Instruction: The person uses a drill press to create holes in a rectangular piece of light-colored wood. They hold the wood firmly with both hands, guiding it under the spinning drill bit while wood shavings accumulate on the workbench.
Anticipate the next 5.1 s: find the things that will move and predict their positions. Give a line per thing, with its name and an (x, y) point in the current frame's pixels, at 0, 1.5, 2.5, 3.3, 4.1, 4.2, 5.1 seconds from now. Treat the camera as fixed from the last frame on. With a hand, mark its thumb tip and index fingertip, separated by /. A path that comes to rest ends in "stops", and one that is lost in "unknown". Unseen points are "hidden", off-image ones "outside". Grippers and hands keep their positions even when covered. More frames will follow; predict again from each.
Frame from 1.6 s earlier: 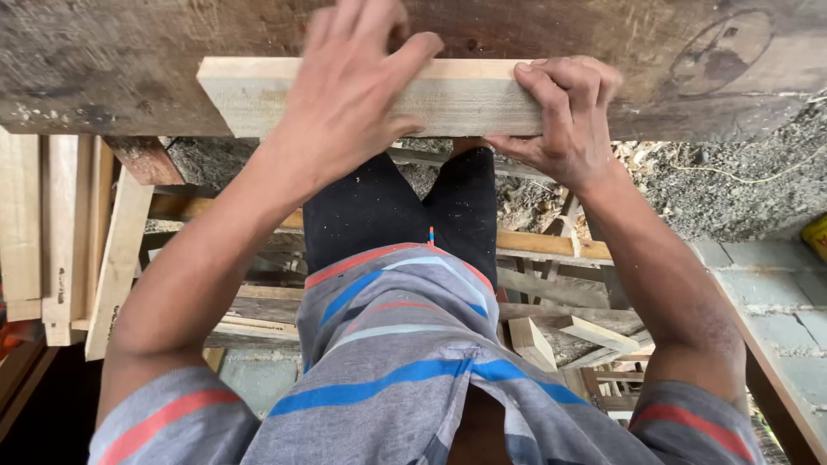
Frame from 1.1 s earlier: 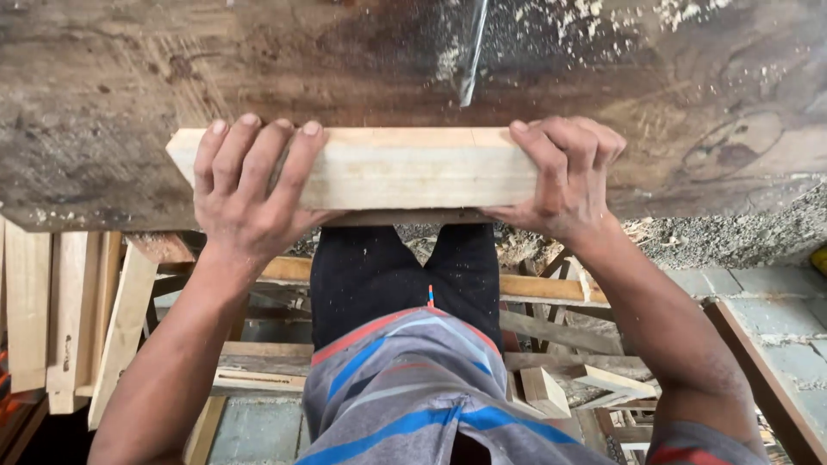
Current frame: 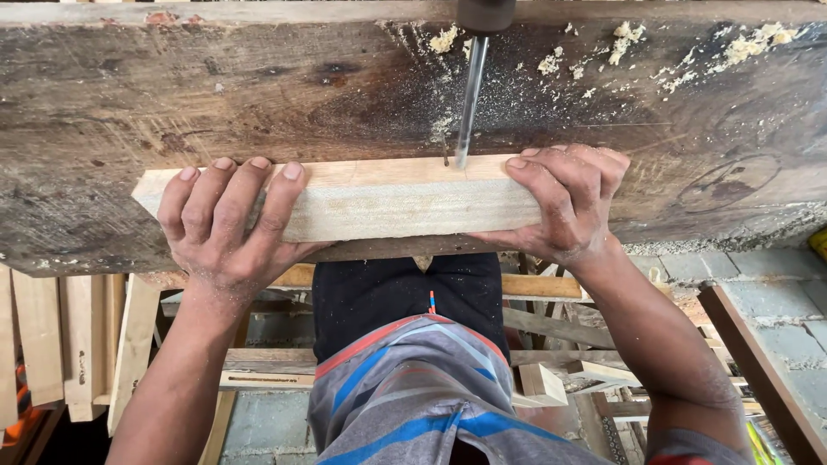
light-colored wooden block: (372, 200) (371, 189) (377, 174) (384, 184) (373, 202) stops
left hand: (338, 226)/(293, 170) (338, 231)/(296, 154) (343, 211)/(291, 139) (337, 233)/(279, 152) (336, 249)/(283, 161) (339, 244)/(282, 163) (344, 234)/(305, 177)
right hand: (472, 239)/(516, 167) (472, 236)/(515, 156) (486, 227)/(516, 141) (496, 236)/(531, 141) (490, 244)/(532, 155) (493, 244)/(530, 154) (496, 235)/(532, 164)

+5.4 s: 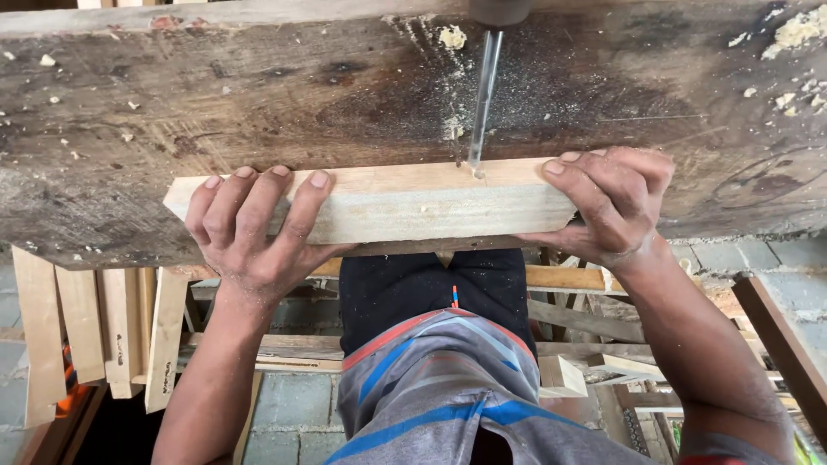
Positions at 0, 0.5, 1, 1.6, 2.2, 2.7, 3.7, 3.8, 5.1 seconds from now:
light-colored wooden block: (390, 204) (391, 195) (396, 190) (396, 184) (394, 179) (396, 176) (386, 176) (385, 178) (376, 182)
left hand: (362, 235)/(320, 178) (363, 228)/(322, 168) (367, 225)/(322, 162) (366, 214)/(321, 156) (362, 217)/(319, 149) (359, 205)/(318, 147) (358, 218)/(310, 148) (359, 215)/(310, 148) (352, 223)/(305, 152)
right hand: (513, 237)/(551, 169) (510, 226)/(561, 160) (509, 227)/(562, 155) (520, 217)/(564, 146) (537, 218)/(565, 143) (539, 217)/(569, 138) (528, 214)/(569, 136) (530, 218)/(568, 139) (515, 218)/(560, 143)

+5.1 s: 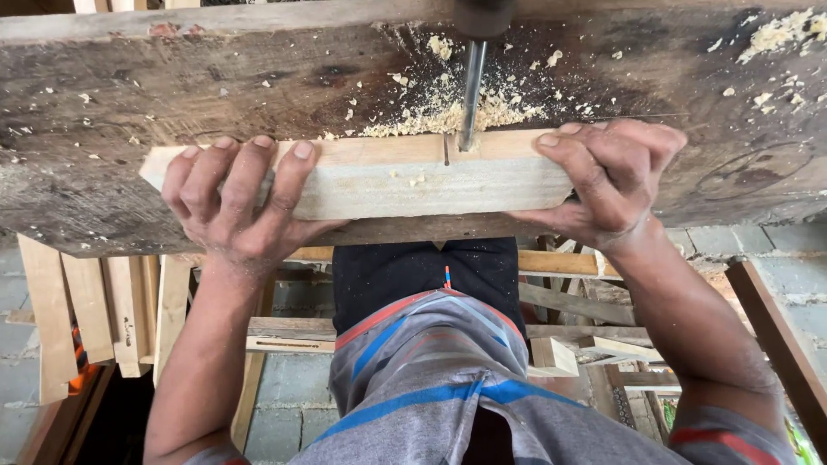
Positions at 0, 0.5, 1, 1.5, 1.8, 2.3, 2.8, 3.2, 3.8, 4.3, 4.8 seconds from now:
light-colored wooden block: (372, 178) (369, 177) (358, 178) (361, 178) (369, 174) (373, 170) (413, 208) (471, 207) (491, 192) (480, 193) (484, 190)
left hand: (350, 217)/(304, 150) (348, 212)/(299, 144) (341, 214)/(293, 149) (341, 218)/(297, 147) (340, 214)/(300, 143) (349, 208)/(306, 141) (369, 241)/(335, 192) (397, 248)/(343, 200) (387, 244)/(390, 176) (377, 233)/(386, 175) (388, 229)/(392, 171)
right hand: (504, 213)/(548, 142) (505, 214)/(542, 139) (499, 220)/(533, 144) (502, 222)/(537, 147) (505, 214)/(538, 145) (509, 216)/(541, 140) (524, 231)/(560, 178) (537, 243)/(612, 168) (592, 224)/(642, 146) (587, 224)/(639, 147) (585, 221)/(635, 143)

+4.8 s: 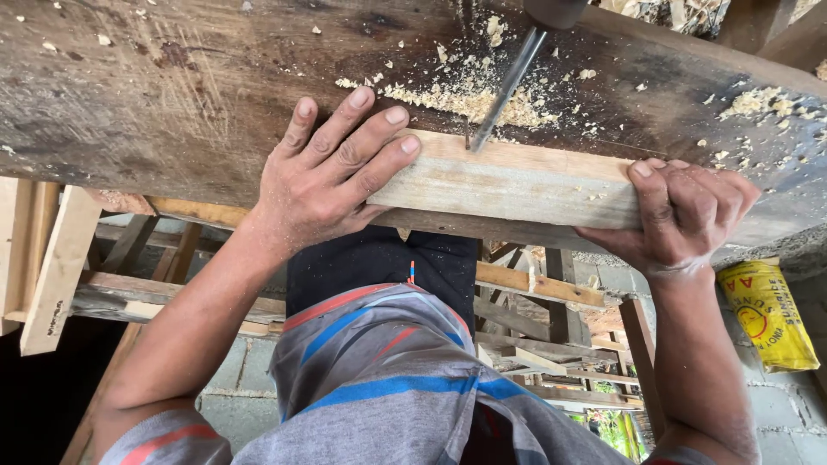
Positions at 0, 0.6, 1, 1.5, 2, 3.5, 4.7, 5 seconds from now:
light-colored wooden block: (498, 181) (502, 174) (506, 165) (510, 170) (499, 187) (493, 176) (509, 176) (515, 180)
left hand: (396, 200)/(414, 141) (399, 181)/(416, 134) (401, 180)/(419, 120) (403, 178)/(419, 113) (395, 224)/(409, 144) (383, 202)/(401, 130) (409, 204)/(397, 130) (406, 214)/(404, 143)
right hand: (577, 229)/(638, 167) (585, 225)/(644, 161) (585, 217)/(653, 152) (589, 227)/(655, 148) (570, 233)/(631, 173) (571, 225)/(623, 164) (585, 223)/(639, 155) (581, 228)/(644, 159)

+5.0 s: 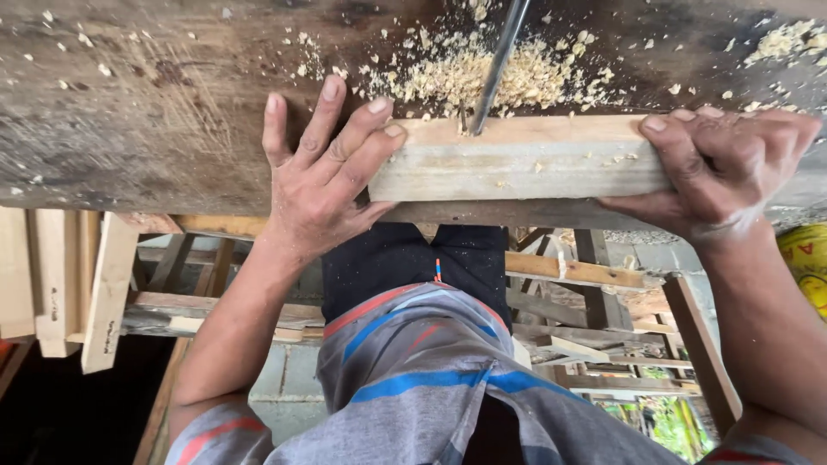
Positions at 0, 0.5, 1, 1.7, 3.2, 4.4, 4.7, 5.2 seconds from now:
light-colored wooden block: (517, 159) (522, 147) (523, 154) (533, 156) (540, 147) (527, 248) (512, 214) (530, 181)
left hand: (404, 206)/(396, 134) (405, 191)/(399, 111) (408, 191)/(402, 112) (417, 181)/(405, 126) (405, 170)/(407, 104) (618, 356)/(625, 284) (469, 259)/(425, 197) (442, 213)/(408, 133)
right hand: (596, 202)/(658, 118) (595, 199)/(655, 118) (597, 203)/(663, 119) (603, 192)/(663, 114) (609, 197)/(692, 105) (584, 263)/(614, 203) (583, 241)/(608, 180) (591, 227)/(654, 138)

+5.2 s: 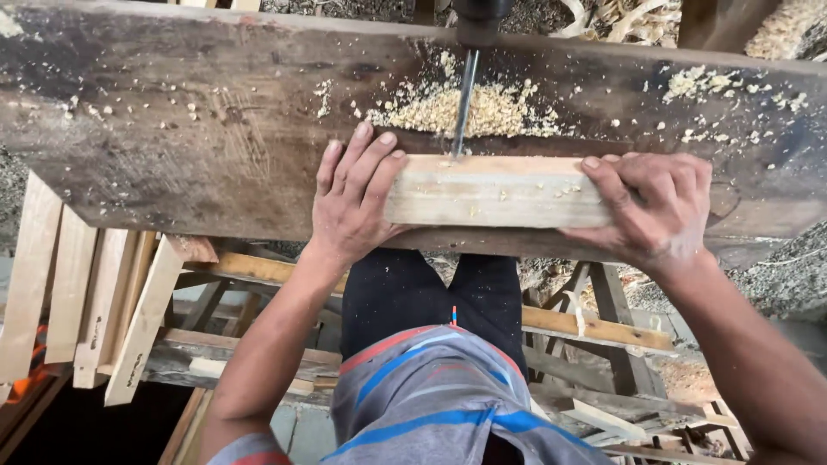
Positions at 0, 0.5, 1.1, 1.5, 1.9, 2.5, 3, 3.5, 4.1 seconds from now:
light-colored wooden block: (498, 191) (493, 178) (494, 174) (495, 171) (490, 171) (486, 166) (487, 164) (498, 171) (503, 172)
left hand: (428, 216)/(401, 154) (404, 207)/(395, 148) (396, 172)/(399, 144) (389, 152)/(398, 143) (392, 149)/(392, 144) (396, 143)/(390, 139) (407, 137)/(399, 127) (433, 195)/(397, 146) (432, 203)/(402, 145)
right hand: (557, 234)/(593, 157) (549, 221)/(588, 153) (550, 216)/(586, 150) (550, 206)/(580, 145) (542, 207)/(578, 145) (547, 197)/(577, 140) (539, 213)/(584, 131) (552, 211)/(586, 143) (559, 213)/(589, 144)

